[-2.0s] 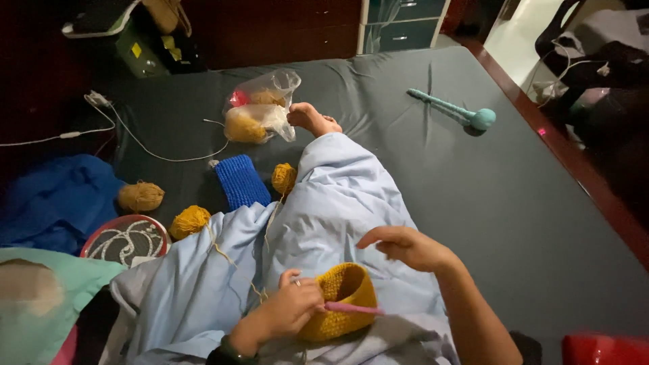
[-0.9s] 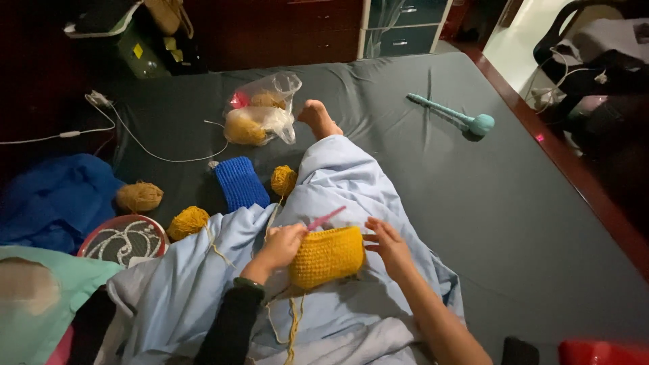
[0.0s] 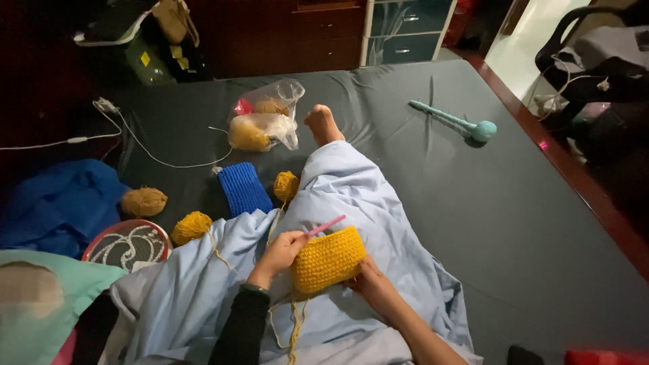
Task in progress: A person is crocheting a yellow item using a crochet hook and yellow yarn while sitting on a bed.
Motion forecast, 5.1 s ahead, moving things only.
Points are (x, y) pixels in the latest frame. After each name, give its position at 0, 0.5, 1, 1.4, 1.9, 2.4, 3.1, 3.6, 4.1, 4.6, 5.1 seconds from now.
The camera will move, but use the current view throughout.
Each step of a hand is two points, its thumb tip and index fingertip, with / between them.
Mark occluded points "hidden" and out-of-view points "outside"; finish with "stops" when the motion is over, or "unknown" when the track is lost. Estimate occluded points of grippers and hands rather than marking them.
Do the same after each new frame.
yellow crocheted pouch: (328, 261) (330, 275) (336, 270) (334, 261) (327, 272) (328, 278) (324, 274) (329, 274) (326, 277) (325, 280) (329, 286)
pink crochet hook: (323, 227) (333, 225) (334, 225) (325, 215) (310, 225) (311, 226) (315, 240) (317, 239) (315, 246) (309, 246) (309, 241)
left hand: (310, 236)/(313, 248) (323, 241)/(322, 253) (322, 240)/(319, 256) (313, 226)/(311, 237) (304, 239)/(295, 251) (301, 245)/(293, 255) (304, 241)/(293, 255) (305, 242)/(304, 254) (305, 251)/(305, 257) (298, 252)/(302, 254) (295, 252)/(308, 263)
right hand: (358, 258)/(348, 248) (335, 259)/(327, 251) (347, 242)/(348, 252) (354, 232)/(356, 238) (350, 246)/(356, 253) (353, 255)/(359, 254) (352, 240)/(354, 223) (354, 237)/(351, 229) (340, 242)/(341, 248) (339, 245)/(342, 252) (353, 249)/(353, 257)

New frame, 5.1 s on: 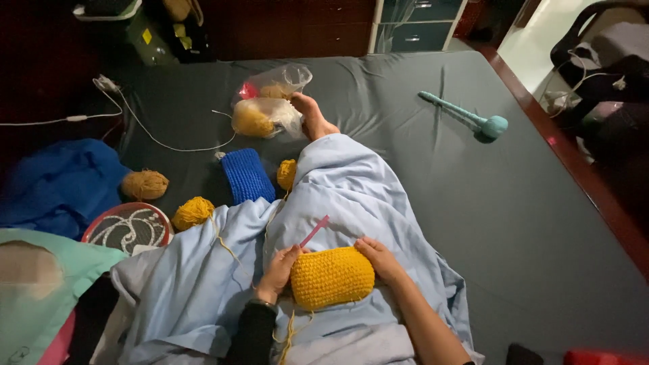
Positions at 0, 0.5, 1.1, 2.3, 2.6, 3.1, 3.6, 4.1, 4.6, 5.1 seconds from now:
yellow crocheted pouch: (333, 278) (336, 278) (333, 275) (342, 287) (348, 260) (330, 266) (330, 272) (330, 277) (330, 282) (332, 285)
pink crochet hook: (313, 232) (328, 224) (321, 227) (343, 229) (334, 202) (309, 225) (310, 227) (312, 230) (318, 235) (330, 244)
left hand: (300, 243)/(312, 255) (311, 231)/(314, 256) (313, 240)/(313, 254) (332, 243)/(327, 258) (323, 214)/(333, 227) (306, 230)/(302, 245) (304, 240)/(308, 249) (302, 241)/(308, 262) (307, 244)/(315, 252) (316, 250)/(319, 256)
right hand: (357, 242)/(356, 249) (330, 268)/(322, 262) (334, 246)/(339, 249) (363, 285)/(353, 279) (360, 230)/(349, 239) (370, 236)/(340, 247) (363, 235)/(336, 250) (353, 293)/(355, 249) (348, 296)/(355, 267) (369, 287)/(366, 295)

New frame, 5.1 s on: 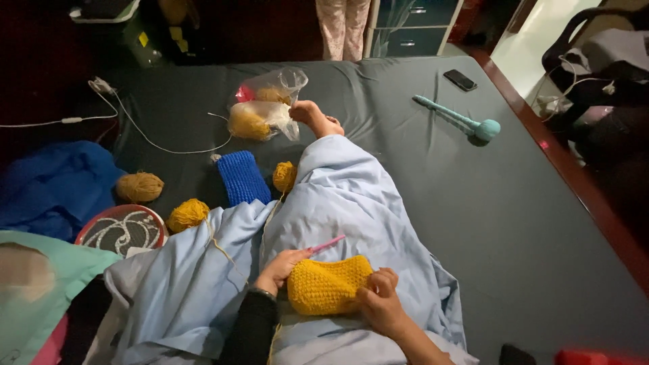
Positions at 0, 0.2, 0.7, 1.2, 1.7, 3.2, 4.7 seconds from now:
yellow crocheted pouch: (328, 286) (326, 291) (332, 294) (340, 312) (339, 308) (326, 265) (324, 276)
pink crochet hook: (326, 244) (329, 247) (334, 249) (349, 272) (344, 276) (322, 245) (306, 233)
left hand: (312, 251)/(315, 256) (315, 254)/(320, 260) (317, 257)/(318, 271) (332, 281)/(323, 289) (329, 295)/(310, 304) (308, 255)/(293, 251) (308, 252)/(311, 253)
right hand: (365, 288)/(362, 295) (345, 318)/(356, 282) (348, 323)/(355, 317) (369, 326)/(387, 313) (369, 317)/(372, 323) (359, 255)/(359, 251) (351, 251)/(351, 252)

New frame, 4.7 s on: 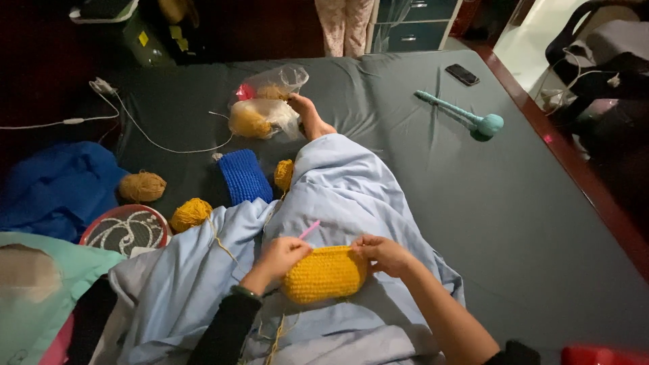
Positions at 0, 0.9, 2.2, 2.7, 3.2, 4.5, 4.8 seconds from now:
yellow crocheted pouch: (326, 275) (328, 298) (328, 260) (332, 265) (328, 271) (335, 266) (336, 266)
pink crochet hook: (307, 232) (293, 257) hidden (298, 313) hidden (311, 320) (310, 322)
left hand: (309, 252)/(312, 252) (304, 294)/(306, 270) (307, 240)/(307, 243) (300, 252)/(312, 251) (304, 250)/(297, 244) (301, 260)/(312, 252) (302, 261)/(316, 255)
right hand: (353, 250)/(352, 251) (374, 286)/(372, 285) (360, 234)/(358, 232) (361, 233)/(357, 235) (353, 259)/(351, 242) (375, 231)/(347, 242) (377, 231)/(352, 242)

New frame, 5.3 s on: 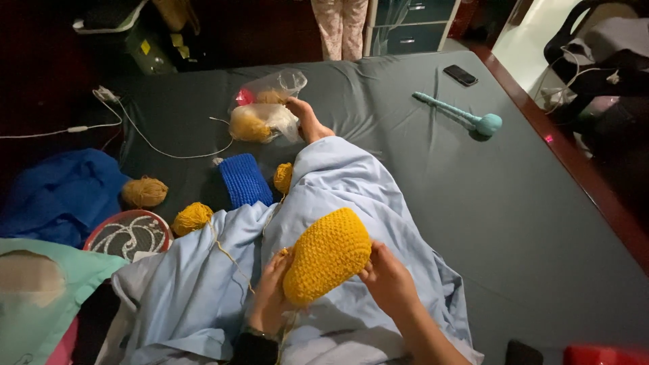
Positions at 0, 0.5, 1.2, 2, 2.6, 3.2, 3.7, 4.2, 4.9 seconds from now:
yellow crocheted pouch: (328, 258) (330, 264) (330, 270) (323, 307) (320, 303) (319, 309) (319, 303) stops
pink crochet hook: hidden hidden hidden hidden (246, 297) (328, 251) (328, 287) (327, 301) (327, 304)
left hand: (293, 260)/(298, 247) (302, 262)/(302, 258) (294, 264)/(294, 269) (314, 317)/(301, 308) (275, 315)/(296, 305) (319, 299)/(318, 293) (299, 312)/(311, 297) (302, 310)/(309, 300) (306, 313)/(305, 309)
right hand: (379, 246)/(357, 241) (357, 259)/(352, 257) (362, 266)/(350, 261) (347, 327)/(359, 321) (332, 307)/(324, 306) (321, 283)/(315, 262) (331, 284)/(326, 270) (332, 298)/(326, 295) (333, 304)/(332, 296)

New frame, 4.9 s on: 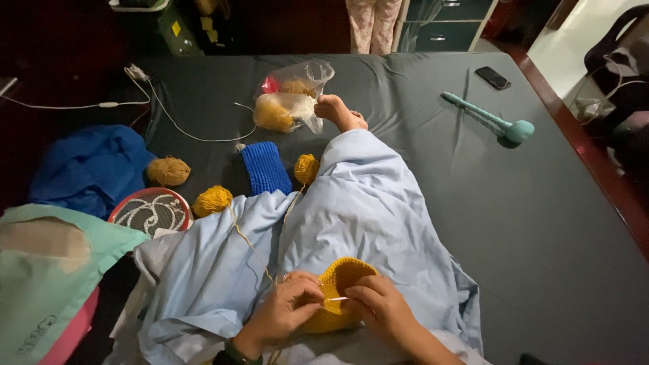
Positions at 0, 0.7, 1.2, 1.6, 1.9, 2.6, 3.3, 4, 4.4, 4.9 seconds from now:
yellow crocheted pouch: (339, 296) (341, 296) (341, 296) (342, 296) (343, 294) (345, 295) (356, 313) (373, 259) (356, 282) (350, 286)
pink crochet hook: (342, 299) (342, 301) (343, 303) (342, 305) (341, 303) (339, 301) (370, 304) (394, 292) (383, 331) (375, 332)
left hand: (321, 306)/(321, 302) (324, 308)/(321, 304) (324, 309)/(322, 307) (327, 310)/(322, 306) (329, 312)/(324, 290) (330, 298)/(339, 279) (337, 306)/(348, 301) (153, 305)/(149, 332) (252, 295)/(253, 281) (316, 253)/(327, 253)
right hand: (348, 300)/(348, 292) (347, 304)/(348, 297) (348, 306)/(348, 299) (345, 308)/(346, 301) (348, 308)/(346, 302) (348, 315)/(341, 286) (367, 329)/(365, 312) (391, 285)/(393, 292) (384, 327)/(374, 326) (385, 321)/(391, 326)

